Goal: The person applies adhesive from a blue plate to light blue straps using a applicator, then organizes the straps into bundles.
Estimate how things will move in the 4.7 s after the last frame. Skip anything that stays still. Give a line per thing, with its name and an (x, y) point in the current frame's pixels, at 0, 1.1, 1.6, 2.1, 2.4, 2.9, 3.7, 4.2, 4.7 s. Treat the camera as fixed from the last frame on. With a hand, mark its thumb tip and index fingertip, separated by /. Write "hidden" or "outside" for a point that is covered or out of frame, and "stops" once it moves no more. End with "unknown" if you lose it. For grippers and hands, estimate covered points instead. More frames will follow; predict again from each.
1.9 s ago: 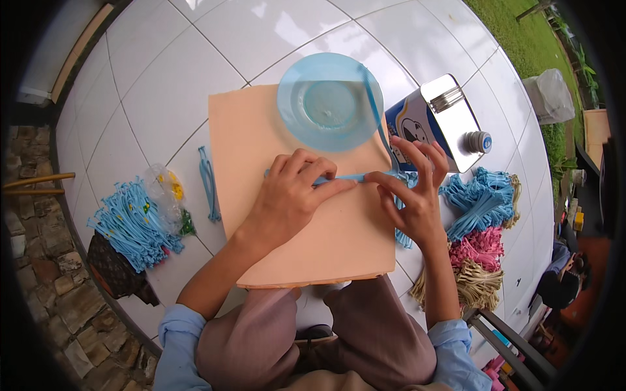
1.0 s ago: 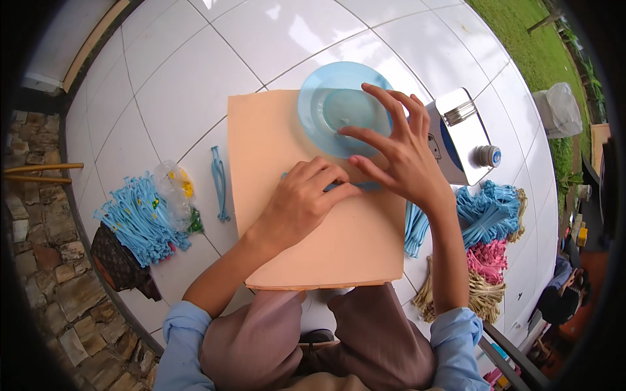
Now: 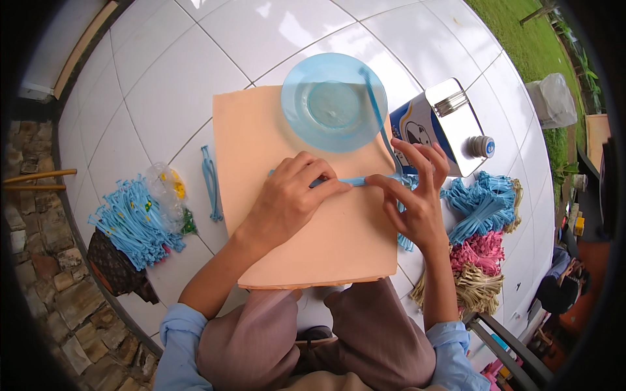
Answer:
light blue V-shaped sandal strap: (358, 181) (419, 236) hidden hidden outside (465, 385) (474, 292) (402, 183) (394, 178)
left hand: (328, 194)/(342, 186) (347, 231)/(349, 240) (392, 388)/outside outside outside outside/(419, 376) (433, 293)/(505, 251) (327, 197)/(322, 184) (343, 207)/(360, 194)
right hand: (390, 195)/(379, 185) (438, 216)/(469, 201) unknown

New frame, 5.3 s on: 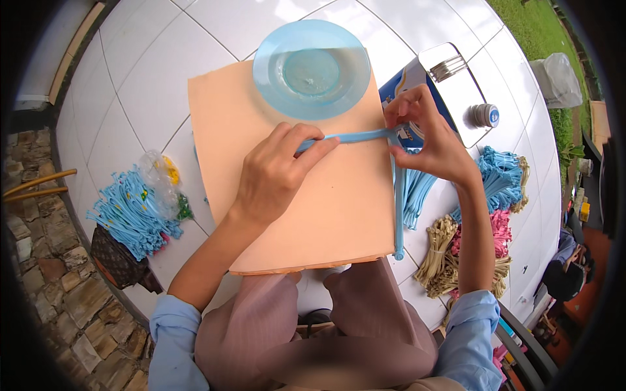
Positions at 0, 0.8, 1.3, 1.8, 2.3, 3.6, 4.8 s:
light blue V-shaped sandal strap: (377, 134) (377, 133) (372, 134) (355, 137) (356, 137) (354, 136) (368, 134)
left hand: (309, 158)/(328, 141) (316, 153)/(332, 141) (316, 155)/(334, 142) (323, 160)/(334, 142) (322, 158)/(336, 141) (320, 155)/(334, 141) (325, 151)/(331, 141)
right hand: (394, 148)/(398, 109) (392, 150)/(413, 121) (391, 146)/(397, 118) (330, 117)/(320, 90) (336, 120)/(325, 96) (340, 119)/(333, 93) (386, 161)/(372, 142)

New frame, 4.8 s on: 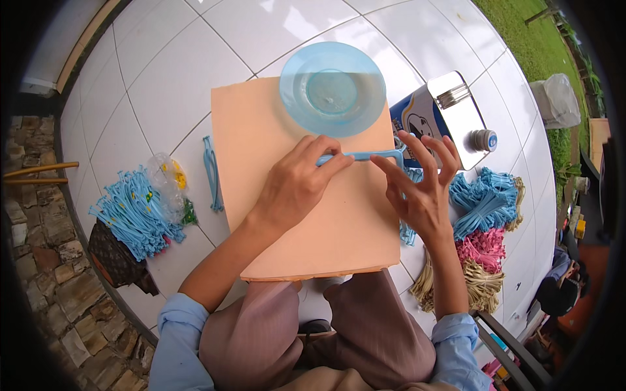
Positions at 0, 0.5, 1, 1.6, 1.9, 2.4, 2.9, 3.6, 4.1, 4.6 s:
right hand: (391, 180)/(380, 162) (374, 122)/(363, 101) (341, 145)/(336, 108) (351, 142)/(358, 113) (354, 144)/(355, 114) (353, 145)/(351, 124) (396, 156)/(381, 141) (401, 181)/(386, 161) (399, 176)/(379, 163) (406, 160)/(419, 138)

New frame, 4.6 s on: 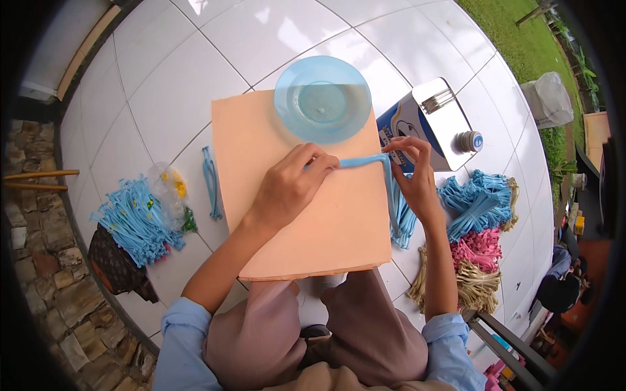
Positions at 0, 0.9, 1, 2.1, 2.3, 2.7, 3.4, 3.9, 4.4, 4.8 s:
light blue V-shaped sandal strap: (374, 158) hidden (92, 222) (211, 187) stops
small blue and silver screw cap: (476, 141) (476, 141) (476, 141) (476, 141) (476, 141) (476, 141) (471, 138) (502, 170) (476, 187) (455, 199)
left hand: (328, 170)/(331, 164) (123, 370)/(55, 215) (130, 255)/(119, 186) (165, 226)/(167, 213) (105, 276)/(114, 241) (451, 180)/(447, 168) (444, 144)/(457, 120) (441, 144)/(457, 117) (439, 140)/(450, 109) (414, 104)/(397, 75)

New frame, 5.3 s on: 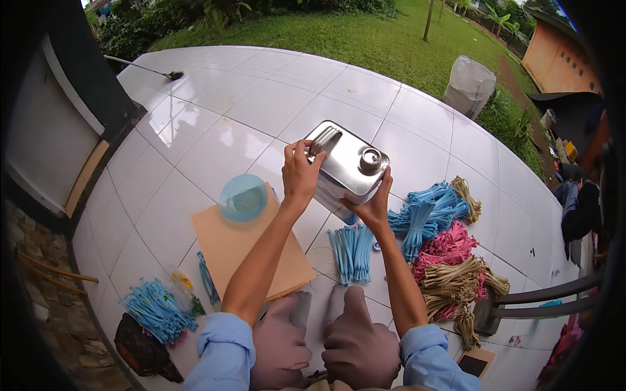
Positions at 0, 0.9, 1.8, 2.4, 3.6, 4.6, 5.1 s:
blue and silver adhesive can: (344, 168) (176, 193) (180, 206) (181, 202) (185, 196) (186, 199) (188, 214)
left hand: (324, 154)/(310, 145) (176, 239)/(191, 216) (143, 240)/(144, 229) (134, 229)/(134, 216) (138, 209)/(132, 194) (141, 214)/(139, 203) (154, 250)/(158, 239)
right hand: (341, 201)/(387, 164) (193, 183)/(253, 129) (221, 210)/(223, 203) (225, 215)/(221, 209) (229, 212)/(221, 206) (227, 211)/(221, 207) (213, 218)/(234, 213)

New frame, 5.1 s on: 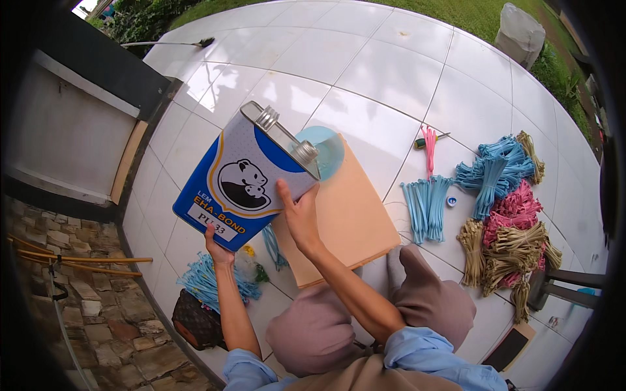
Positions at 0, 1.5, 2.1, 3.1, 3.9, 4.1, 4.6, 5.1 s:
blue and silver adhesive can: (246, 178) (454, 115) (396, 124) stops
left hand: (209, 223)/(212, 209) (424, 111)/(395, 112) (396, 125)/(373, 120) (404, 134)/(371, 121) (405, 136)/(383, 111) (406, 132)/(383, 104) (298, 156)/(296, 144) (310, 169)/(297, 151)
right hand: (280, 179)/(302, 169) (442, 126)/(509, 103) (397, 142)/(434, 113) (422, 148)/(430, 120) (430, 136)/(428, 123) (435, 136)/(427, 120) (347, 176)/(337, 159) (344, 183)/(335, 171)

